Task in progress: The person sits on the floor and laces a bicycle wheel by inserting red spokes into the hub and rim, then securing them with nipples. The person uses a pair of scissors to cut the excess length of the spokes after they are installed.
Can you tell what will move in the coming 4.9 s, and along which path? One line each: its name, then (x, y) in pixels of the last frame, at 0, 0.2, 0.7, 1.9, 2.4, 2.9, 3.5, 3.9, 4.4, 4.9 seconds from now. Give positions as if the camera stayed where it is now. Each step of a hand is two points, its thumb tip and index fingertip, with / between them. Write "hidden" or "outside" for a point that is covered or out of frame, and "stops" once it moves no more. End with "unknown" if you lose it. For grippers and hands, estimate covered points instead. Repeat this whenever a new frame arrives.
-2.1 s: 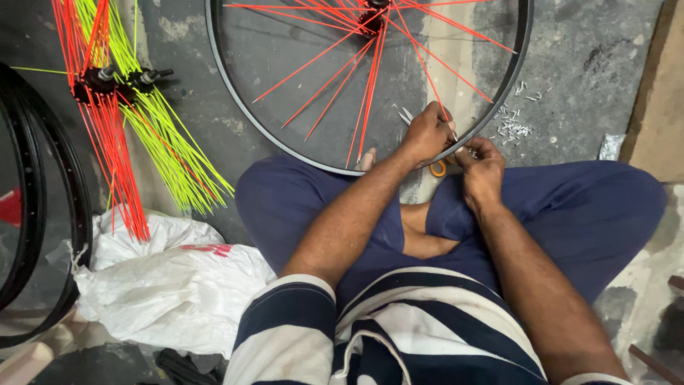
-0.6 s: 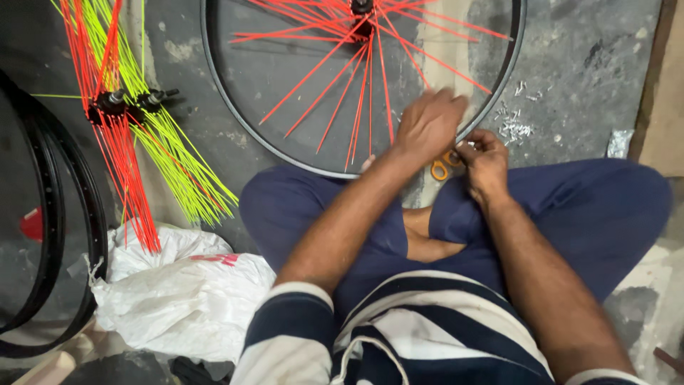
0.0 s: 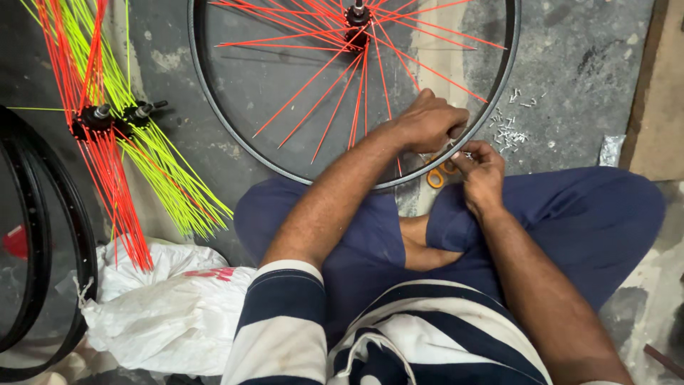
left hand: (452, 148)/(450, 135) (455, 156)/(454, 135) (461, 157)/(463, 134) (455, 153)/(459, 139) (449, 153)/(449, 139) (451, 140)/(442, 137) (449, 142)/(442, 136) (448, 143)/(445, 135) (447, 151)/(450, 139) (426, 111)/(437, 87)

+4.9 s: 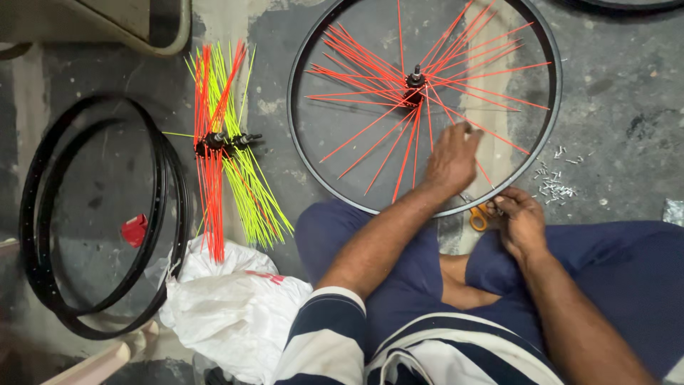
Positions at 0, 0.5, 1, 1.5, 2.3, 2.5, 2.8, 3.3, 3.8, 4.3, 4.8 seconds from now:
bicycle wheel with red spokes: (415, 89) (417, 87) (413, 87) (413, 85) (413, 85) (414, 88) (417, 106) (422, 104) (430, 101) (431, 101) (426, 96)
left hand: (468, 152)/(479, 132) (432, 148)/(403, 118) (429, 124)/(425, 121) (464, 137)/(460, 117) (461, 145)/(460, 144) (477, 213)/(452, 203) (488, 234)/(474, 224) (440, 180)/(432, 167) (400, 109)/(397, 103) (393, 133)/(372, 128) (478, 199)/(468, 195)
right hand: (498, 199)/(498, 192) (500, 196)/(499, 189) (512, 181)/(515, 174) (508, 177)/(510, 169) (496, 184)/(489, 173) (500, 185)/(493, 175) (522, 188)/(518, 181) (515, 194)/(510, 184) (520, 196)/(516, 186) (520, 197)/(517, 185) (516, 193)/(514, 186)

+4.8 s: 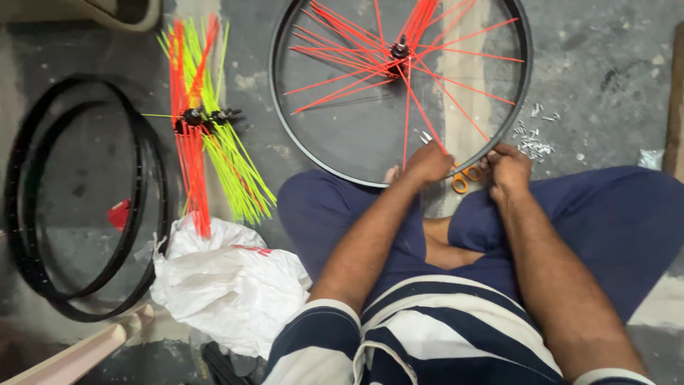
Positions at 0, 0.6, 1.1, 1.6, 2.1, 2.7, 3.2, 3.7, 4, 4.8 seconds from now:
left hand: (454, 160)/(445, 158) (469, 134)/(464, 135) (475, 139)/(473, 140) (476, 139)/(468, 140) (478, 140)/(472, 142) (483, 145)/(483, 146) (483, 147)/(474, 149) stops
right hand: (490, 153)/(488, 146) (487, 164)/(490, 157) (489, 156)/(492, 152) (484, 158)/(489, 153) (484, 157)/(489, 153) (484, 156)/(490, 152) (482, 159)/(488, 153) (487, 165)/(487, 155) (487, 161)/(490, 158) (485, 165)/(484, 160)

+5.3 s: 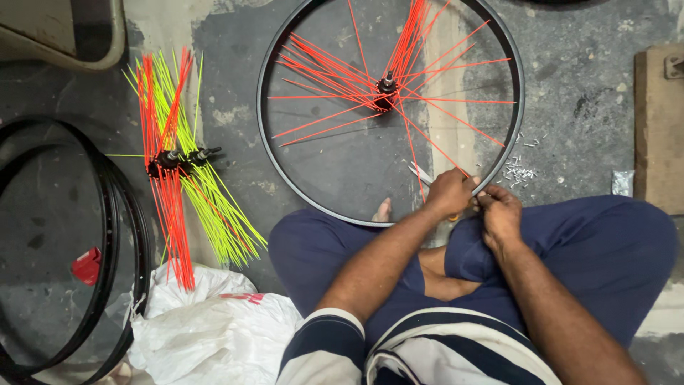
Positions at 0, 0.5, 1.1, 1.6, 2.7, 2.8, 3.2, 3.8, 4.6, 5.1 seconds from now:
bicycle wheel with red spokes: (386, 94) (388, 86) (382, 85) stops
left hand: (476, 181)/(468, 182) (451, 175)/(444, 152) (472, 166)/(467, 166) (470, 164)/(464, 162) (472, 170)/(471, 169) (472, 172)/(468, 172) (469, 170)/(454, 174) (466, 174)/(456, 181) (464, 179)/(460, 176) (463, 179)/(460, 172)
right hand: (479, 194)/(478, 188) (483, 185)/(481, 182) (482, 187)/(484, 185) (477, 182)/(482, 178) (473, 181)/(481, 176) (473, 181)/(479, 177) (467, 185)/(474, 178) stops

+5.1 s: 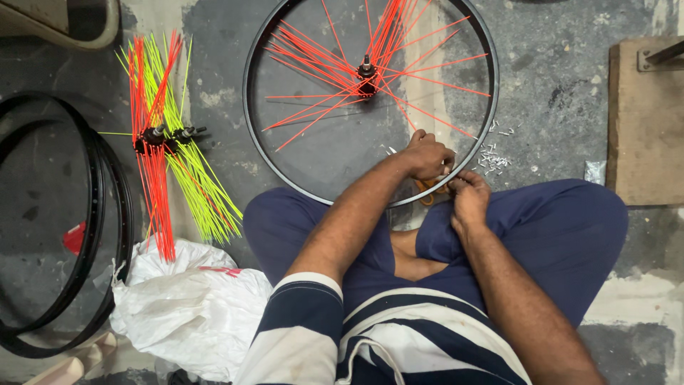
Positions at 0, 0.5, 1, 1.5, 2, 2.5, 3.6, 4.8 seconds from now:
bicycle wheel with red spokes: (367, 80) (366, 81) (367, 81) (367, 83) (367, 86) (369, 84) (340, 72) (339, 74)
left hand: (446, 172)/(445, 168) (448, 171)/(445, 165) (447, 173)/(445, 169) (445, 176)/(444, 170) (444, 176)/(442, 174) (356, 110)/(355, 103) (322, 71)/(315, 67) (322, 75)/(314, 73)
right hand: (452, 181)/(454, 171) (451, 182)/(453, 173) (450, 182)/(450, 172) (450, 184)/(451, 175) (460, 181)/(460, 176) (454, 173)/(454, 176) (433, 152)/(434, 156) (431, 155)/(433, 157)

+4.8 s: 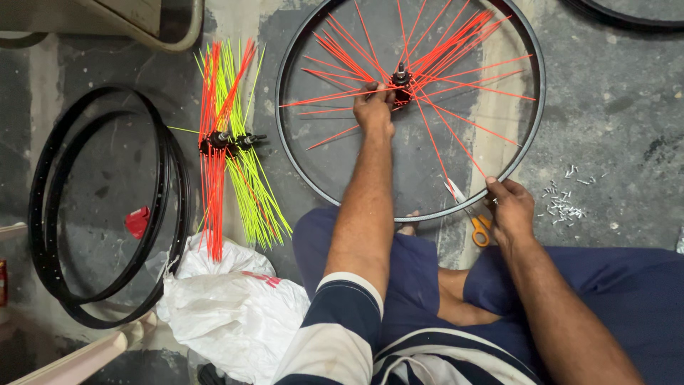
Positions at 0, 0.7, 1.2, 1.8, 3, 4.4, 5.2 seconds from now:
left hand: (383, 86)/(375, 84) (374, 79)/(361, 76) (364, 108)/(362, 108) (352, 115)/(350, 111) (495, 169)/(494, 174) (498, 165)/(500, 170) (498, 165)/(496, 169)
right hand: (489, 180)/(491, 183) (489, 177)/(492, 180) (490, 179)/(492, 179) (489, 179)/(492, 182) (531, 185)/(530, 176) (505, 183)/(507, 179) (503, 181)/(506, 176)

